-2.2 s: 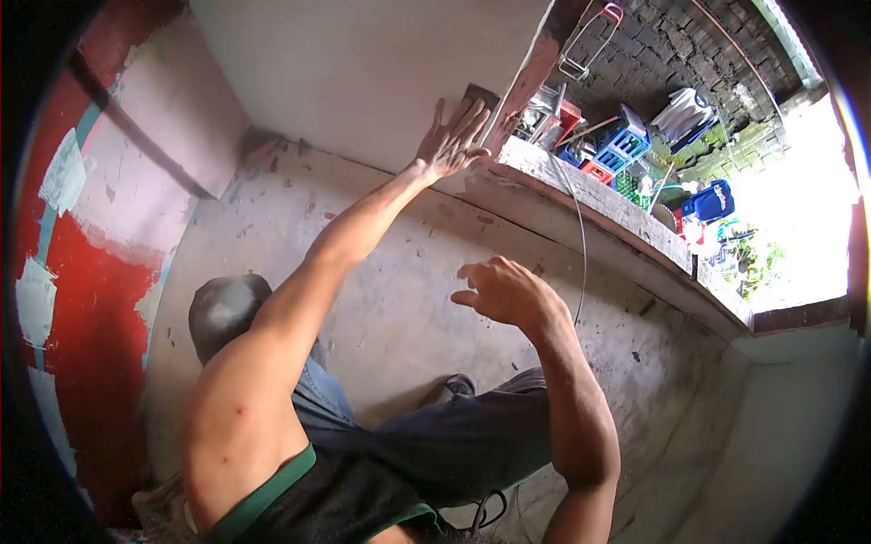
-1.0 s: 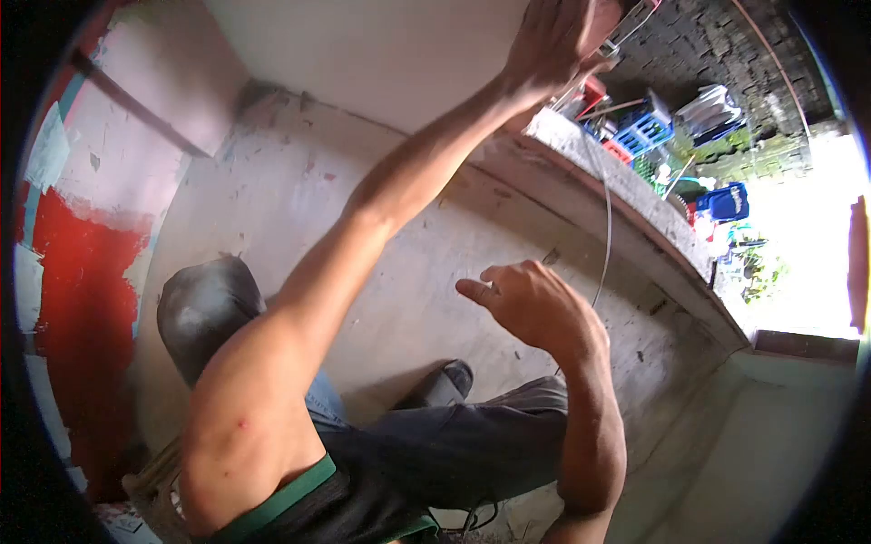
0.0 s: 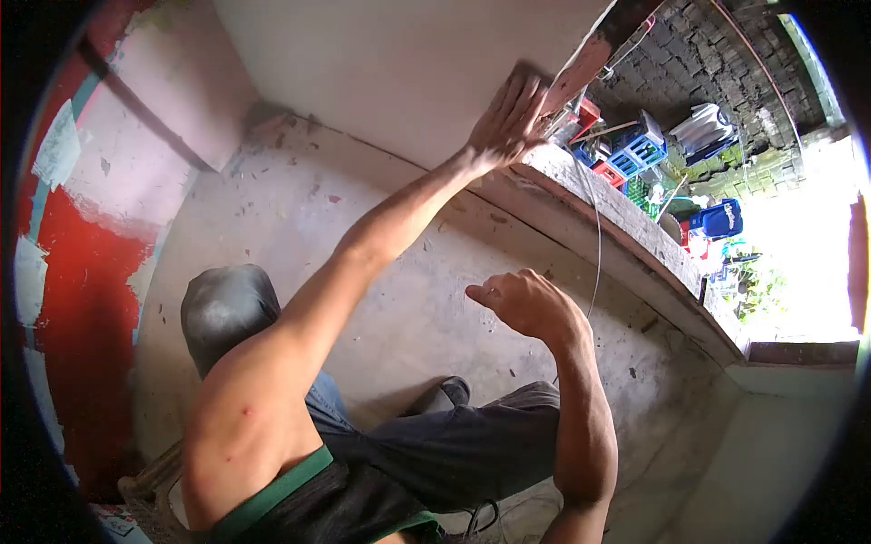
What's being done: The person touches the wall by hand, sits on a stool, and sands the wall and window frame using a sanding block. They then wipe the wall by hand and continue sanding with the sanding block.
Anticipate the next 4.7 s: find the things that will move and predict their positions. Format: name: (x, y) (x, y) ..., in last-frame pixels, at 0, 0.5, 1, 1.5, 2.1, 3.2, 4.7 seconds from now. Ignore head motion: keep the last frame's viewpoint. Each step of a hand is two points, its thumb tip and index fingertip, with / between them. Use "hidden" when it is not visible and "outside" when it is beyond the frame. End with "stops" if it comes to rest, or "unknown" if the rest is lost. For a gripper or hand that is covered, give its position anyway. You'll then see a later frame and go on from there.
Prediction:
dark sanding block: (528, 80) (530, 69) (526, 77) (525, 66) (527, 90) (506, 97) (505, 84)
left hand: (550, 147)/(539, 88) (553, 138)/(542, 79) (550, 146)/(542, 90) (542, 135)/(543, 80) (536, 151)/(541, 100) (515, 155)/(525, 104) (543, 143)/(523, 90)

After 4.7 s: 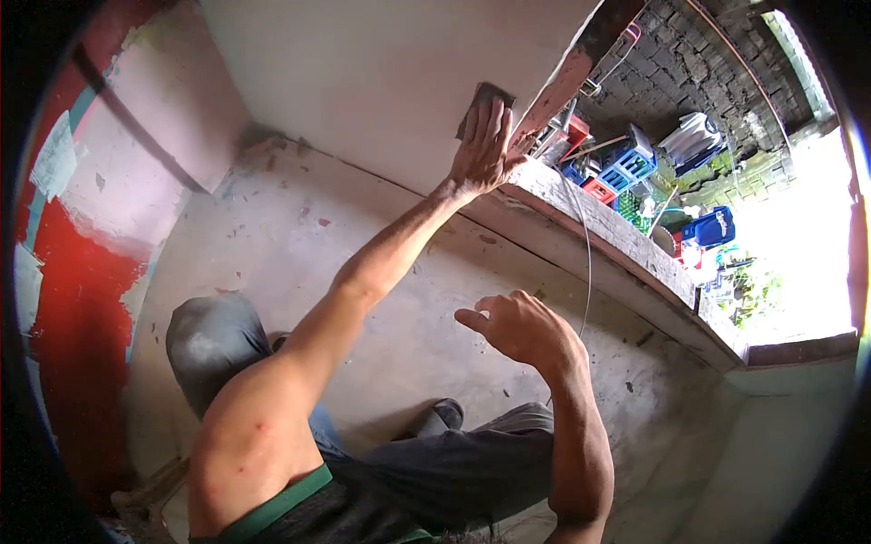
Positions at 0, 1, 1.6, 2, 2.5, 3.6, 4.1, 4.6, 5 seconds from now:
dark sanding block: (489, 103) (506, 114) (518, 86) (506, 118) (507, 112) (503, 101) (504, 107) stops
left hand: (528, 162)/(506, 109) (532, 167)/(522, 117) (551, 152)/(533, 93) (533, 167)/(522, 116) (530, 169)/(519, 117) (527, 164)/(518, 108) (531, 162)/(519, 107) (529, 158)/(522, 105) (524, 168)/(519, 113)

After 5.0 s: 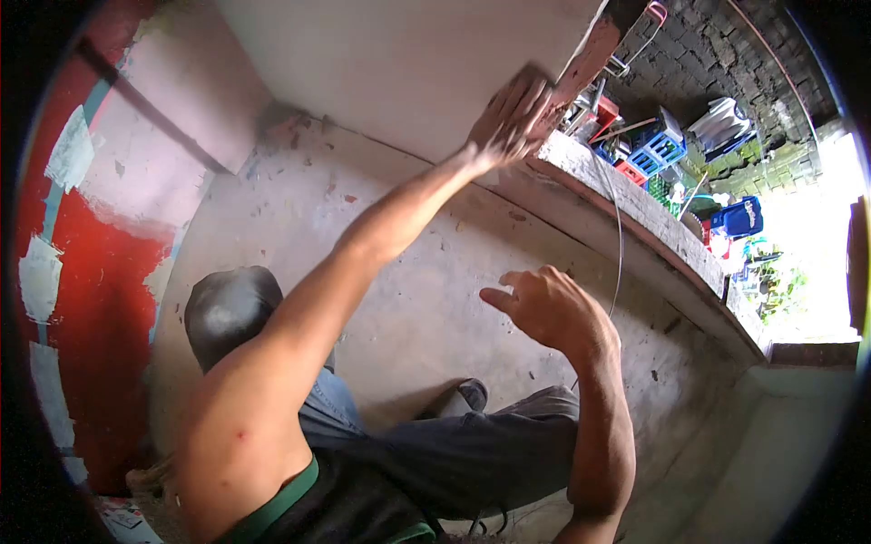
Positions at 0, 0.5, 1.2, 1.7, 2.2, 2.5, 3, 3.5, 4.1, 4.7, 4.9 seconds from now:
dark sanding block: (533, 82) (550, 52) (527, 92) (527, 98) (524, 97) hidden hidden hidden outside (540, 66) (531, 80)
left hand: (554, 142)/(547, 85) (572, 118)/(565, 58) (548, 146)/(544, 91) (545, 152)/(540, 99) (542, 149)/(536, 96) (605, 77)/(583, 2) (604, 76)/(581, 5) (601, 79)/(587, 7) (594, 80)/(586, 10) (552, 133)/(550, 77) (549, 136)/(547, 80)

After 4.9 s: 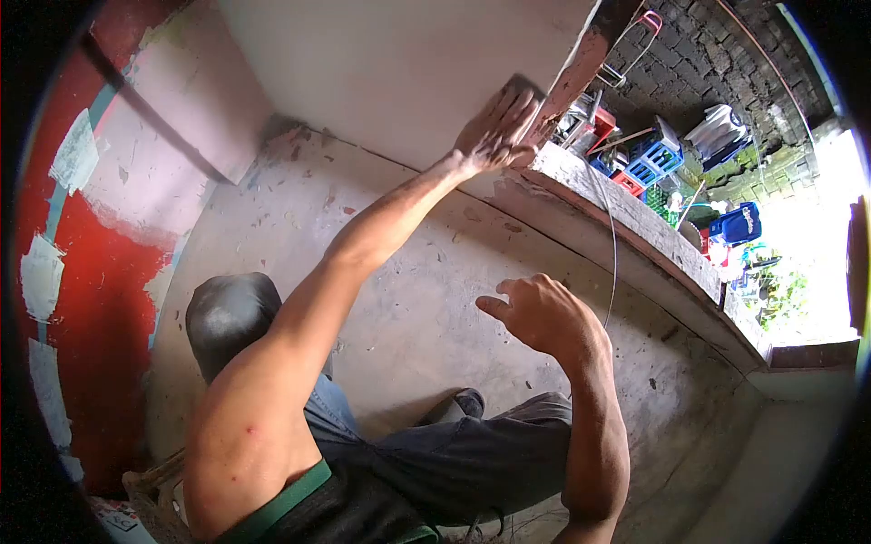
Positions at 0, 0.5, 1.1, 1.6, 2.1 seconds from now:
dark sanding block: (523, 92) (521, 99) (512, 116) (520, 109) (517, 107)
left hand: (542, 147)/(539, 92) (541, 153)/(538, 101) (534, 166)/(529, 115) (535, 163)/(532, 114) (533, 156)/(533, 103)

